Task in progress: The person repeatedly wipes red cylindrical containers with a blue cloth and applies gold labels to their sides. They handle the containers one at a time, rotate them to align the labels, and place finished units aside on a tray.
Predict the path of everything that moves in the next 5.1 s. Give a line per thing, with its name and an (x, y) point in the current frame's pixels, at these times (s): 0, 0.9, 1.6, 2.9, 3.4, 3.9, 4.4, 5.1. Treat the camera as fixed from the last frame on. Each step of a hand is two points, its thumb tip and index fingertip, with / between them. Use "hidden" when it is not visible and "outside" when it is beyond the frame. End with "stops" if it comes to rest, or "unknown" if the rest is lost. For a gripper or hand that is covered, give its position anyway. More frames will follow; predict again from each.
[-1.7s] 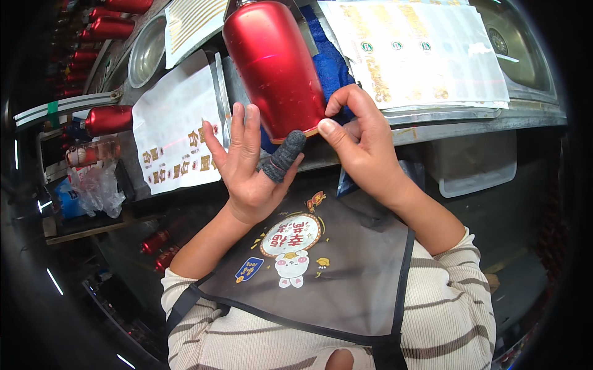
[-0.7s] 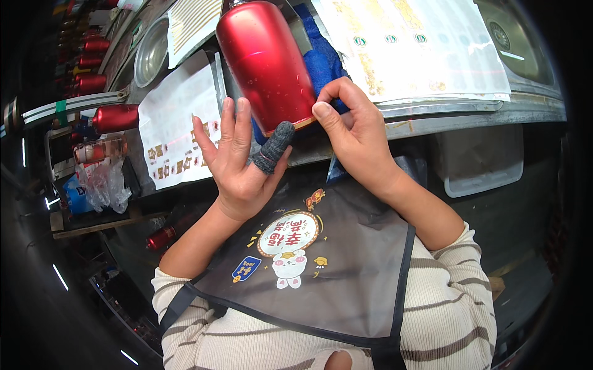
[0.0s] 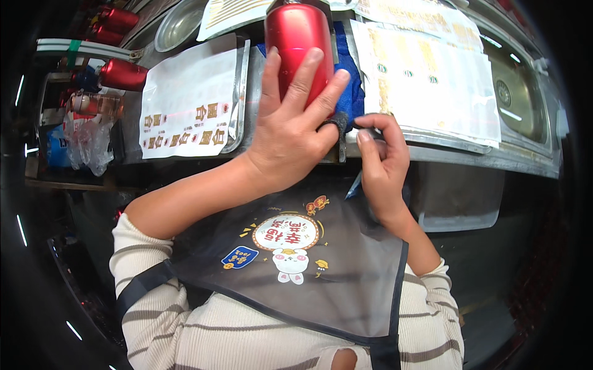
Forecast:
red bottle: (299, 57) (320, 61) (325, 75) (344, 62) (339, 56) (337, 52) (336, 51) (338, 57)
dark blue squeegee card: (356, 187) hidden (481, 48) (515, 111) (431, 73) (423, 117) (411, 125) (416, 126)
gold square-seal decal: hidden hidden hidden (445, 38) (344, 40) (344, 42) (344, 44) (343, 47)
left hand: (319, 136)/(315, 127) (318, 127)/(289, 69) (326, 147)/(281, 74) (351, 144)/(305, 54) (333, 101)/(290, 35) (334, 49)/(308, 27) (337, 53)/(303, 22) (292, 43)/(306, 32)
right hand: (359, 135)/(354, 124) (332, 168)/(314, 150) (474, 23)/(474, 20) (466, 38)/(470, 32) (354, 18)/(368, 13) (368, 32)/(384, 27) (354, 48)/(384, 32) (384, 46)/(385, 30)

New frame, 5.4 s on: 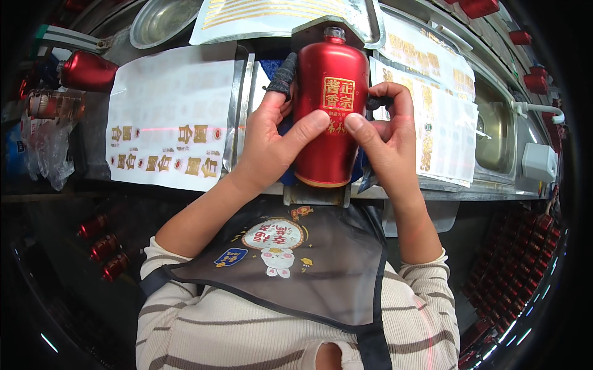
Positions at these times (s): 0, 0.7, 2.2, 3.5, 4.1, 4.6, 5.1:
dark blue squeegee card: (368, 178) (360, 173) (338, 170) (413, 113) (361, 180) (391, 179) (388, 178)
left hand: (321, 112)/(308, 70) (327, 114)/(304, 63) (301, 130)/(295, 81) (330, 177)/(319, 104) (339, 187)/(339, 112) (141, 122)/(128, 113) (141, 73)/(122, 67)
right hand: (351, 113)/(370, 90) (350, 106)/(370, 92) (345, 169)/(334, 159) (412, 106)/(413, 87) (352, 141)/(371, 118) (385, 134)/(388, 116) (384, 132)/(385, 115)

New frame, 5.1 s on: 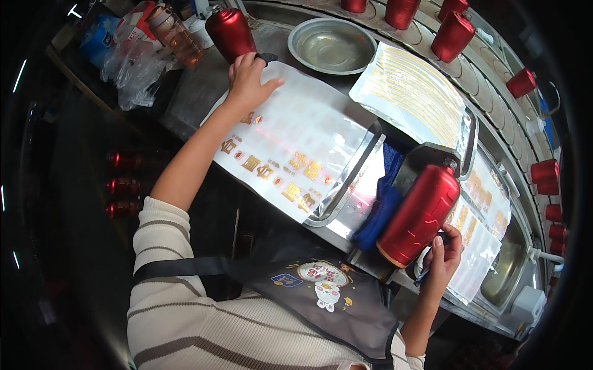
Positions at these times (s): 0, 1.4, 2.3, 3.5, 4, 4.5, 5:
red bottle: (420, 215) (420, 215) (420, 215) (414, 207) stops
dark blue squeegee card: (422, 273) (420, 273) (420, 270) (408, 265) (407, 264) stops
gold two-character decal: (247, 117) (246, 113) (264, 100) (365, 180) (429, 214) stops
left hand: (280, 82)/(268, 64) (246, 112)/(237, 96) (280, 76)/(264, 58) (345, 155)/(356, 134) (443, 173)/(439, 163) (442, 180)/(441, 168) (441, 180)/(445, 167)
right hand: (435, 238)/(440, 226) (437, 238)/(443, 224) (436, 238)/(442, 226) (389, 256)/(432, 223) (417, 229)/(434, 207) (420, 222)/(435, 201) (418, 221)/(433, 201)

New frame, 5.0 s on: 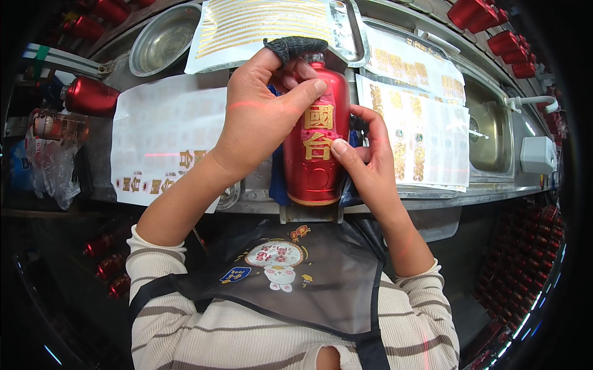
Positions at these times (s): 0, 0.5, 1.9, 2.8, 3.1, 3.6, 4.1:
dark blue squeegee card: (350, 194) (350, 196) (357, 175) (353, 146) (358, 143) (355, 146) (367, 172)
left hand: (321, 84)/(316, 67) (319, 78)/(314, 62) (320, 136)/(293, 93) (321, 118)/(295, 81) (311, 97)/(295, 85) (318, 80)/(300, 73) (316, 111)/(288, 107)
right hand: (333, 142)/(347, 111) (334, 142)/(349, 110) (347, 116)/(350, 77) (323, 91)/(334, 76) (341, 83)/(338, 74) (332, 83)/(334, 73) (351, 114)/(353, 91)

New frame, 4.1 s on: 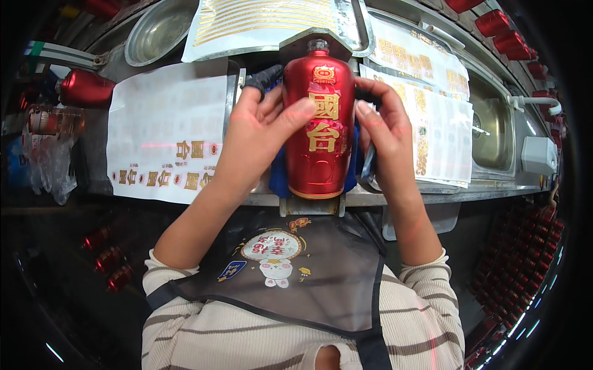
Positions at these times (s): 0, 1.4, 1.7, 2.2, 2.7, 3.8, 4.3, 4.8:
dark blue squeegee card: (369, 165) (358, 182) (354, 183) (349, 148) (364, 80) (361, 156) (358, 190) (348, 191)
left hand: (317, 100)/(288, 96) (310, 132)/(283, 118) (317, 135)/(286, 119) (328, 151)/(297, 105) (331, 152)/(298, 103) (314, 156)/(313, 122) (320, 154)/(311, 132) (307, 124)/(304, 104)
right hand: (354, 104)/(356, 81) (345, 123)/(355, 93) (340, 122)/(354, 92) (346, 135)/(360, 107) (353, 76)/(355, 58) (370, 133)/(384, 125) (350, 136)/(360, 131) (337, 142)/(363, 122)

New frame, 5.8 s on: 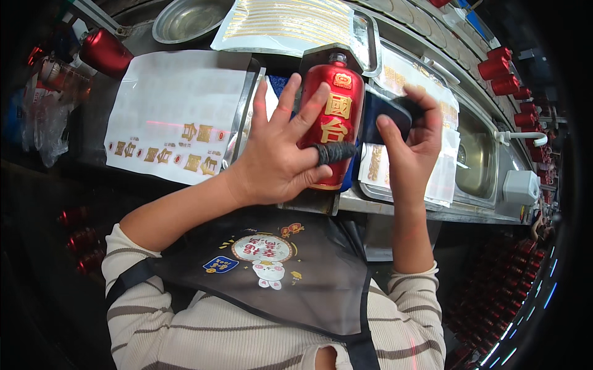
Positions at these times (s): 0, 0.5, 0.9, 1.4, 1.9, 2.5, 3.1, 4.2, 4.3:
red bottle: (331, 124) (328, 121) (325, 122) (328, 124) (325, 123) (324, 123) (314, 124) (326, 115) (326, 115)
dark blue squeegee card: (385, 120) (370, 162) (357, 162) (367, 132) (381, 131) (375, 148) (421, 189) (485, 241) (474, 249)
gold two-character decal: (337, 111) (338, 108) (333, 108) (337, 110) (332, 109) (330, 109) (312, 110) (332, 107) (332, 107)
gold dragon decal with green emblem: hidden hidden hidden hidden hidden hidden hidden (419, 179) (407, 191)
left hand: (328, 170)/(311, 155) (318, 120)/(307, 89) (336, 107)/(318, 80) (326, 115)/(322, 81) (317, 175)/(321, 152) (319, 130)/(302, 88) (288, 126)/(285, 95) (389, 167)/(413, 118) (371, 185)/(383, 156)
right hand: (382, 116)/(397, 93) (356, 164)/(366, 149) (350, 155)/(365, 141) (372, 119)/(383, 114) (374, 120)/(389, 111) (369, 136)/(378, 132) (422, 169)/(440, 166) (464, 194)/(475, 188) (456, 204)/(464, 197)

